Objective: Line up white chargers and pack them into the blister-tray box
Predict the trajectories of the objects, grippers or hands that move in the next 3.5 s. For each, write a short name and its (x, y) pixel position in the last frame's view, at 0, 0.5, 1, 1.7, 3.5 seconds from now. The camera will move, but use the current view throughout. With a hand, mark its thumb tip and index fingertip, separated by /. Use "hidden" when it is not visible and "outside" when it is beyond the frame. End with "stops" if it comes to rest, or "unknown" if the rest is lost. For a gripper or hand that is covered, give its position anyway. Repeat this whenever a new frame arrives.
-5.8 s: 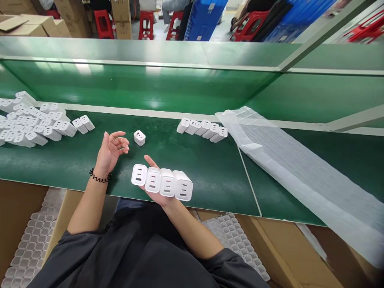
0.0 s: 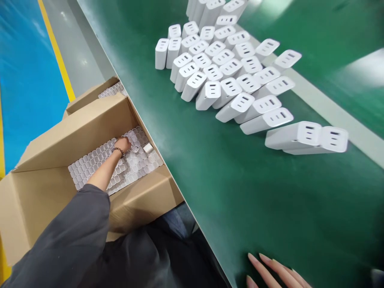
left hand: (132, 143)/(128, 140) (152, 152)/(151, 146) (139, 156)/(139, 151) (135, 147)/(131, 142) (127, 133)/(121, 133)

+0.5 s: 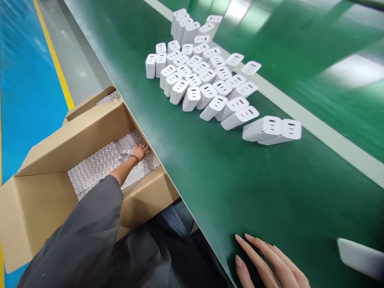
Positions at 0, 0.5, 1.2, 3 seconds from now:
left hand: (150, 154)/(149, 149) (138, 158)/(137, 153) (133, 150)/(129, 146) (125, 137)/(119, 137)

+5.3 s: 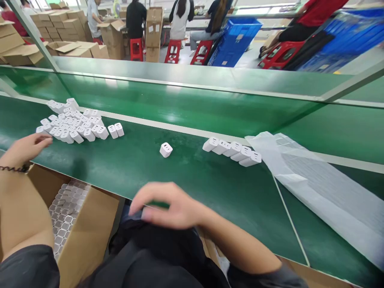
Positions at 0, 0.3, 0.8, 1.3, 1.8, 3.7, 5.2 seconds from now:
white charger: (166, 150) (166, 148) (172, 151) (171, 149) (168, 153) (75, 196) hidden
right hand: (144, 222)/(137, 205) (166, 152)/(167, 144) (172, 154)/(173, 143) (179, 150)/(174, 140) (174, 148)/(167, 147) (161, 161)/(160, 160) (160, 154)/(159, 156)

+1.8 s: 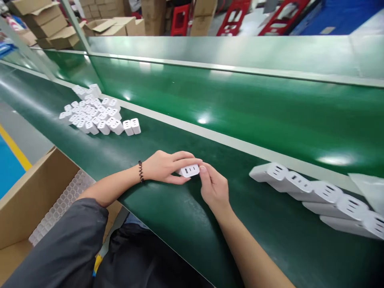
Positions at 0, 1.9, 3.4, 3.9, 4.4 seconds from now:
white charger: (190, 170) (84, 181) hidden hidden hidden
left hand: (190, 176)/(198, 160) (90, 182)/(87, 178) unknown
right hand: (200, 167)/(189, 162) (177, 176)/(177, 173) (178, 167)/(176, 168) (201, 161)/(196, 155) (359, 204)/(366, 187)

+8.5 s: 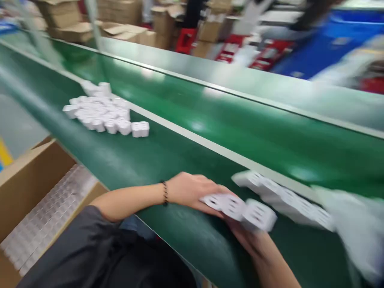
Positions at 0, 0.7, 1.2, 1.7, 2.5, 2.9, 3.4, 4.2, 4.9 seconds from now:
row of white chargers: (231, 206) (201, 190) (200, 189) (196, 185) (207, 193) (208, 195) (208, 195) (212, 200) (208, 190)
white charger: hidden (210, 235) (210, 241) (224, 212) (226, 205) (226, 205) (226, 205) (225, 206) (230, 208)
white charger: hidden (228, 200) (230, 204) (230, 204) (235, 196) (251, 211) (242, 210) (239, 217) (233, 222)
left hand: (224, 218)/(228, 194) (205, 202)/(211, 183) (201, 205)/(216, 180) (191, 199)/(208, 174) (213, 209)/(218, 189) (214, 207)/(217, 190) (213, 207)/(217, 190) (217, 213)/(221, 193) (213, 205)/(217, 178)

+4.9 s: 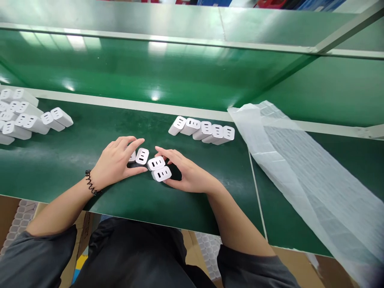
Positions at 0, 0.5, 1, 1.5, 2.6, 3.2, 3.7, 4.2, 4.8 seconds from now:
row of white chargers: (139, 156) (137, 167) (134, 165) (131, 164) (129, 162) (121, 157) (129, 162) (135, 159) (138, 160)
white charger: (156, 163) (153, 172) (148, 179) (147, 181) (148, 185) (166, 169) (167, 170) (160, 164) (156, 161)
white charger: (161, 174) (161, 181) (158, 187) (156, 190) (154, 195) (165, 179) (156, 175) (146, 164) (166, 157)
left hand: (146, 167)/(143, 142) (139, 184)/(145, 153) (133, 178)/(138, 147) (128, 169)/(138, 156) (129, 172)/(135, 157) (119, 167)/(128, 145) (135, 176)/(145, 153) (142, 168)/(141, 155) (138, 175)/(147, 148)
right hand: (163, 178)/(155, 148) (164, 185)/(148, 160) (159, 191)/(141, 167) (155, 194)/(137, 170) (152, 198)/(137, 164) (157, 181)/(164, 148) (155, 184)/(172, 149) (151, 170)/(147, 156) (161, 168)/(154, 142)

